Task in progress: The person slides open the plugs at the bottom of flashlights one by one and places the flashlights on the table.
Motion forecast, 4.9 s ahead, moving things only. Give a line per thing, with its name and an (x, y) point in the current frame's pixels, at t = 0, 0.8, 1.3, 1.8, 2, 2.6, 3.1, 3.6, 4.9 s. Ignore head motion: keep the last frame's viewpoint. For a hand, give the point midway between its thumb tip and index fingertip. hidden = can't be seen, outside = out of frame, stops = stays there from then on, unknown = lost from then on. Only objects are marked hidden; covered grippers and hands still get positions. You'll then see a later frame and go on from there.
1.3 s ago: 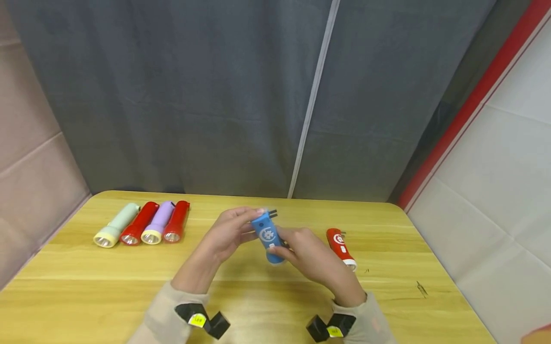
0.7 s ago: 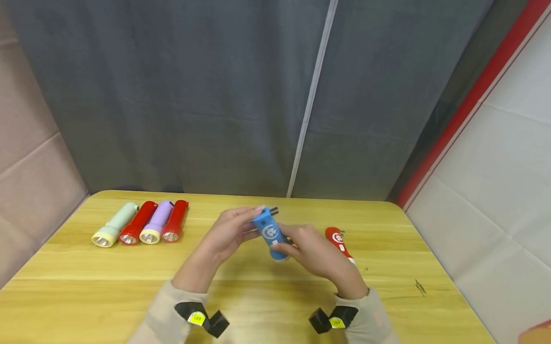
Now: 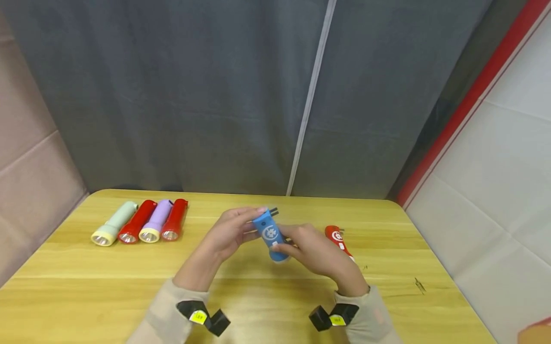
blue flashlight with white emblem: (271, 234) (269, 232) (276, 231) (286, 235) (296, 237) (310, 238) (312, 244) (316, 246) (316, 246)
left hand: (265, 215) (262, 211) (271, 216) (281, 218) (292, 218) (308, 219) (310, 228) (314, 234) (314, 236)
right hand: (269, 246) (267, 242) (273, 238) (285, 253) (294, 256) (312, 261) stops

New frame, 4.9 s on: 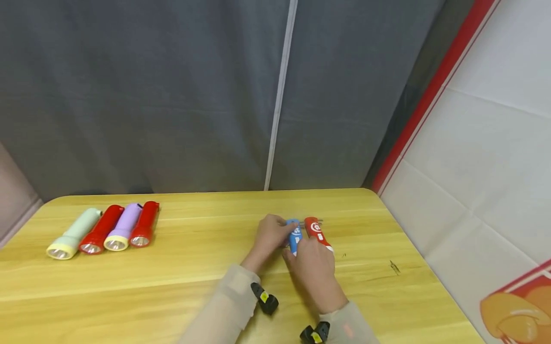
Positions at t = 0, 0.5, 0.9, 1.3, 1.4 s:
blue flashlight with white emblem: (295, 240) (296, 240) (295, 237) (295, 229) (295, 229)
left hand: (293, 230) (291, 230) (279, 222) (235, 226) (214, 225)
right hand: (293, 258) (294, 254) (291, 242) (272, 248) (262, 250)

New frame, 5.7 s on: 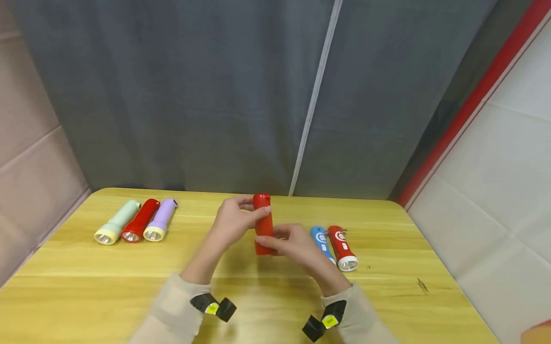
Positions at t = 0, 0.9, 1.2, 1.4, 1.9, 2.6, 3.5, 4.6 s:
plain red flashlight: (263, 225) (275, 224) (275, 223) (273, 225) (272, 226) (274, 230) (274, 233) (276, 236)
left hand: (263, 206) (275, 204) (274, 200) (266, 198) (264, 202) (267, 207) (269, 211) (271, 212)
right hand: (258, 238) (267, 234) (268, 233) (267, 233) (266, 236) (269, 241) (268, 244) (270, 250)

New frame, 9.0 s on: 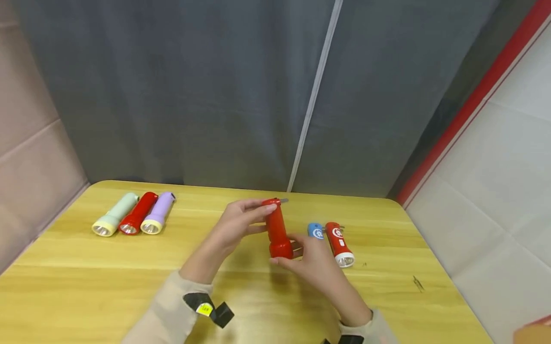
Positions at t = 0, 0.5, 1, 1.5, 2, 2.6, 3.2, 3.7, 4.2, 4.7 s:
plain red flashlight: (277, 229) (285, 235) (284, 243) (293, 243) (294, 243) stops
left hand: (274, 207) (282, 213) (282, 223) (291, 224) (295, 228) (294, 233) (294, 234) (277, 235) (218, 229) (164, 206)
right hand: (276, 252) (283, 259) (282, 269) (288, 268) (290, 265) (293, 263) (295, 260) (277, 259) (239, 259) (202, 256)

